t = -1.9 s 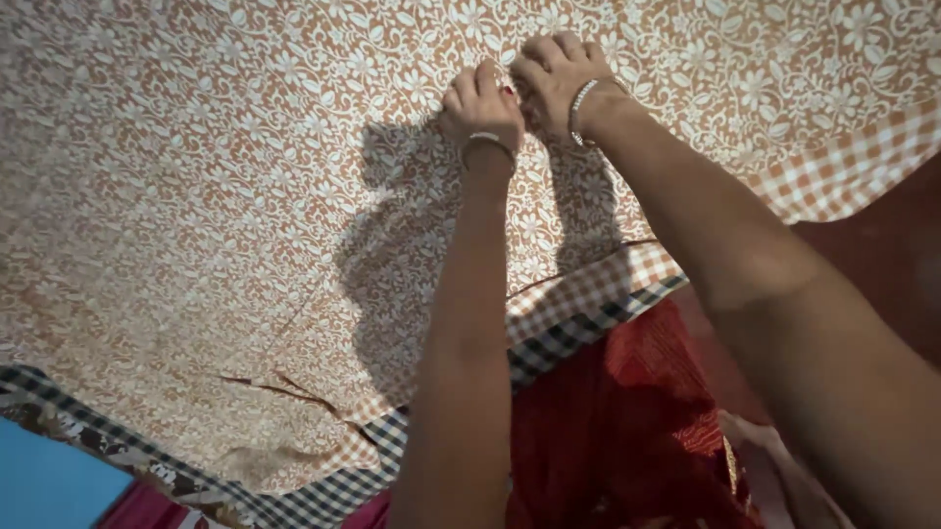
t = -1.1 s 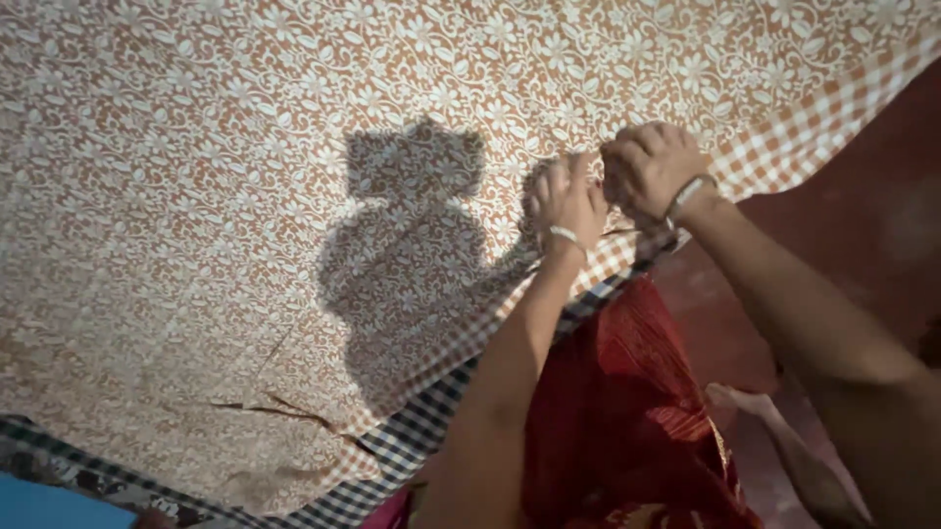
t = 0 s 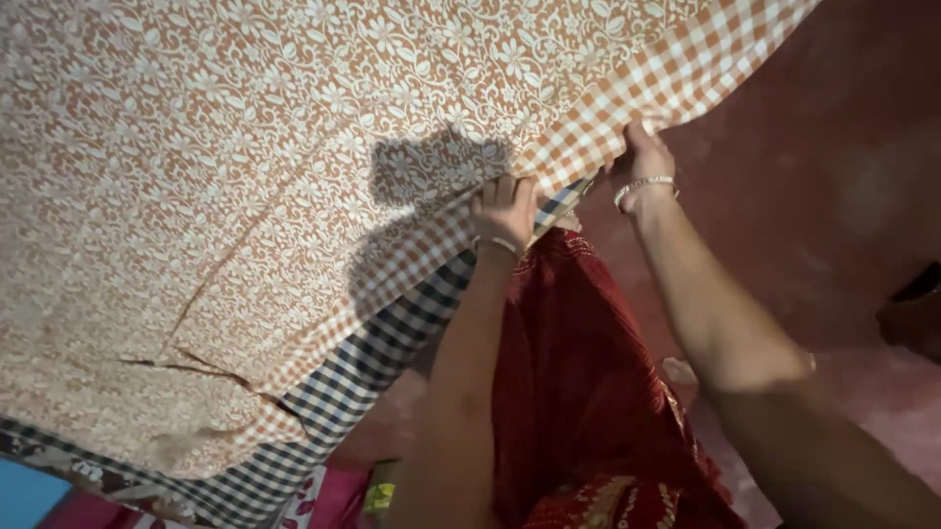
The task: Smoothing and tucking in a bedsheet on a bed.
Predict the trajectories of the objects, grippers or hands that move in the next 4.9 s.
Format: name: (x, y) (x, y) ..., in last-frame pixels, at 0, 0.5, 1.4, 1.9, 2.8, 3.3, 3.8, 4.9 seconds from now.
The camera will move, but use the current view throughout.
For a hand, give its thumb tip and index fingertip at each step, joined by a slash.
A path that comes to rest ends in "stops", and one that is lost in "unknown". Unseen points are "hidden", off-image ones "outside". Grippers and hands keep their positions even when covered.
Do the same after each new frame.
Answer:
orange and white floral bedsheet with checked border: (316, 140) (327, 150) (319, 158) (321, 162) (309, 182) (245, 208) (175, 209) (218, 192)
left hand: (534, 195)/(531, 179) (545, 241)/(548, 243) (544, 137)/(537, 105) (600, 216)/(596, 188) (578, 233)/(578, 213) (412, 196)/(413, 181) (212, 102)/(201, 98) (385, 229)/(379, 213)
right hand: (635, 118)/(624, 120) (662, 141)/(646, 118) (568, 90)/(567, 70) (609, 185)/(594, 166) (588, 202)/(570, 180) (414, 187)/(392, 161) (270, 112)/(280, 92) (404, 209)/(394, 195)

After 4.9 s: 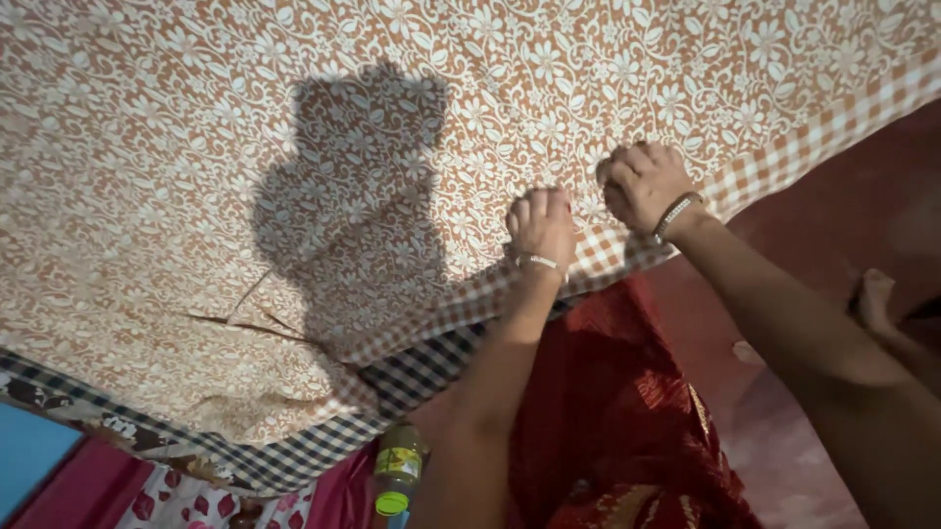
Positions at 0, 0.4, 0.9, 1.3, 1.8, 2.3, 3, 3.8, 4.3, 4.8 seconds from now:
orange and white floral bedsheet with checked border: (382, 140) (414, 160) (451, 180) (455, 185) (454, 178) (458, 183) (462, 212) (475, 151) (471, 121) (464, 64)
left hand: (564, 208)/(559, 189) (632, 274)/(622, 240) (645, 274)/(647, 272) (662, 271)/(666, 263) (655, 258)/(679, 235) (686, 272)/(687, 260) (658, 164)/(667, 133) (746, 212)/(754, 178) (784, 203)/(804, 158) (803, 165)/(835, 116)
right hand: (609, 191)/(604, 174) (664, 250)/(656, 221) (685, 250)/(680, 241) (716, 251)/(709, 238) (740, 184)/(732, 182) (786, 200)/(795, 209) (708, 141)/(713, 111) (848, 98)/(881, 89) (912, 82)/(912, 85) (925, 58)/(936, 46)

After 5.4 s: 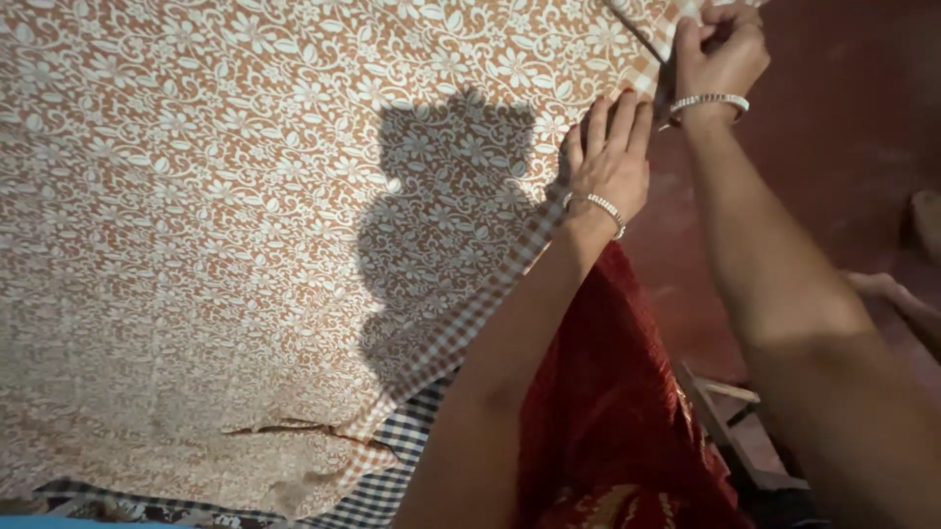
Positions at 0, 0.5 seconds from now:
orange and white floral bedsheet with checked border: (301, 198) (322, 186)
left hand: (643, 162)/(644, 102) (672, 126)/(680, 75)
right hand: (693, 22)/(708, 16) outside

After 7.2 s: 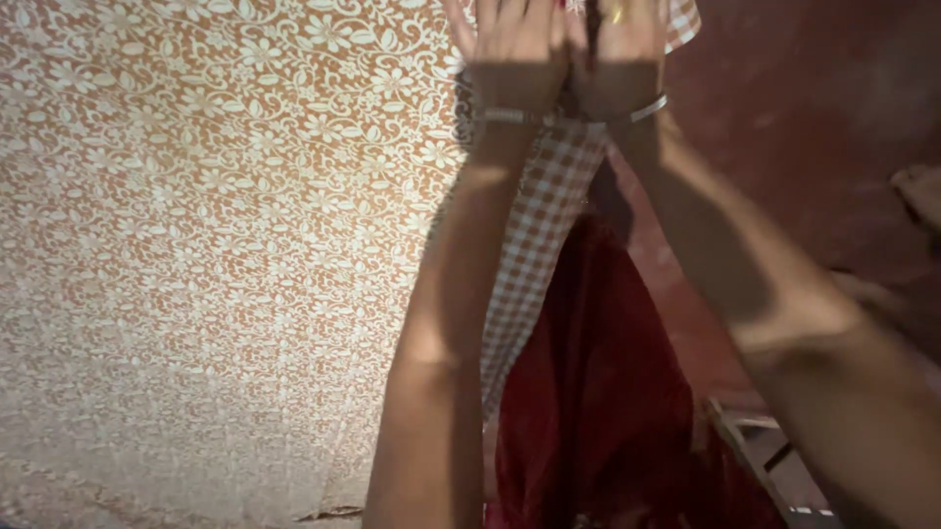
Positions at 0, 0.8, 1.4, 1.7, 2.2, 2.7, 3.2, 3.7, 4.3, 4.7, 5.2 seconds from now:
orange and white floral bedsheet with checked border: (243, 235) (177, 489) outside outside (172, 518) (233, 405) (263, 417) (284, 415) (317, 432) (320, 422) (321, 476)
right hand: (580, 20)/(597, 6) (522, 340)/(522, 297) (445, 486)/(426, 468) (408, 497)/(388, 475) (398, 445)/(371, 418) (464, 377)/(436, 351) (442, 355)/(421, 325) (492, 395)/(468, 376) (497, 390)/(478, 384) (513, 385)/(501, 373) (466, 457)/(442, 447)

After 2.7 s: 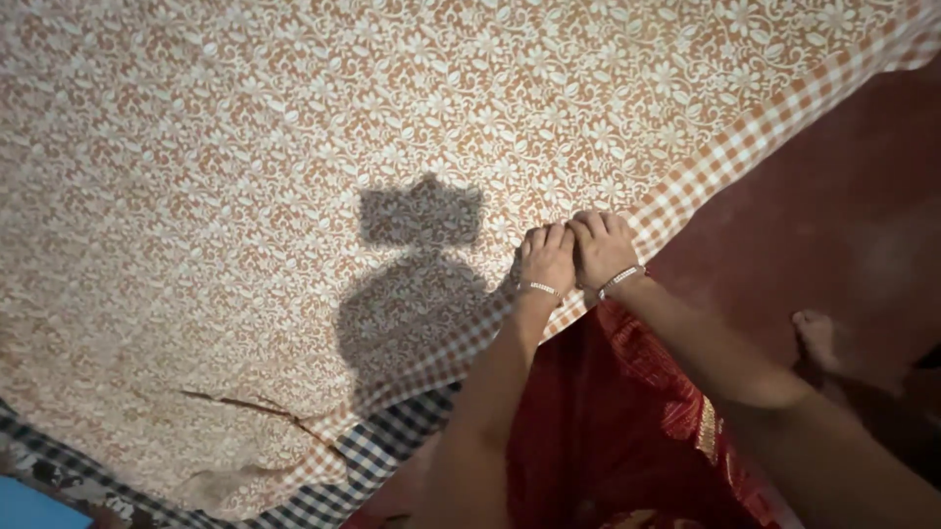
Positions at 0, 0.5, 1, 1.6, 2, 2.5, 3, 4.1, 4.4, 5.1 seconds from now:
orange and white floral bedsheet with checked border: (346, 184) (352, 218) (370, 228) (400, 254) (388, 258) (373, 302) (354, 324) (334, 321) (340, 312) (366, 308)
left hand: (567, 248)/(569, 229) (548, 226)/(550, 202) (568, 290)/(566, 270) (571, 289)/(567, 278) (575, 299)/(572, 286) (497, 335)/(496, 327) (450, 347)/(447, 336) (468, 387)/(468, 375) (467, 374)/(466, 367) (496, 389)/(500, 376)
right hand: (576, 253)/(570, 215) (563, 228)/(562, 192) (578, 290)/(567, 263) (590, 282)/(580, 268) (590, 295)/(584, 281) (523, 341)/(509, 320) (481, 346)/(468, 323) (490, 383)/(478, 376) (484, 371)/(473, 369) (508, 379)/(492, 370)

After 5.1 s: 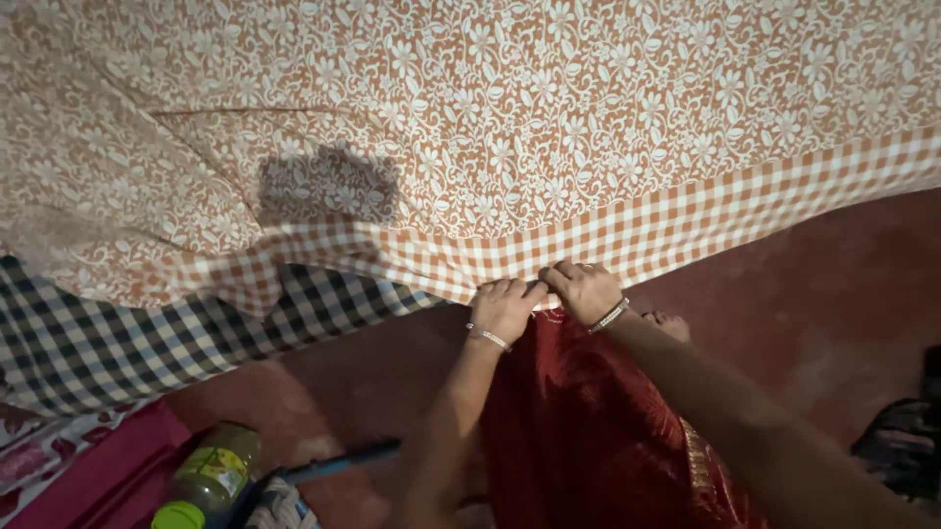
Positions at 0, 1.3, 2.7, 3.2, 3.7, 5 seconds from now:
orange and white floral bedsheet with checked border: (441, 125) (473, 80) (481, 83) (473, 84) (503, 9) outside
left hand: (530, 298)/(542, 287) (584, 267)/(589, 243) (603, 200)/(583, 148) (651, 216)/(642, 162) (650, 136)/(612, 80) (566, 56)/(511, 22)
right hand: (557, 290)/(545, 273) (600, 247)/(596, 228) (547, 204)/(544, 172) (717, 98)/(768, 59) (612, 113)/(617, 59) (548, 69)/(535, 23)

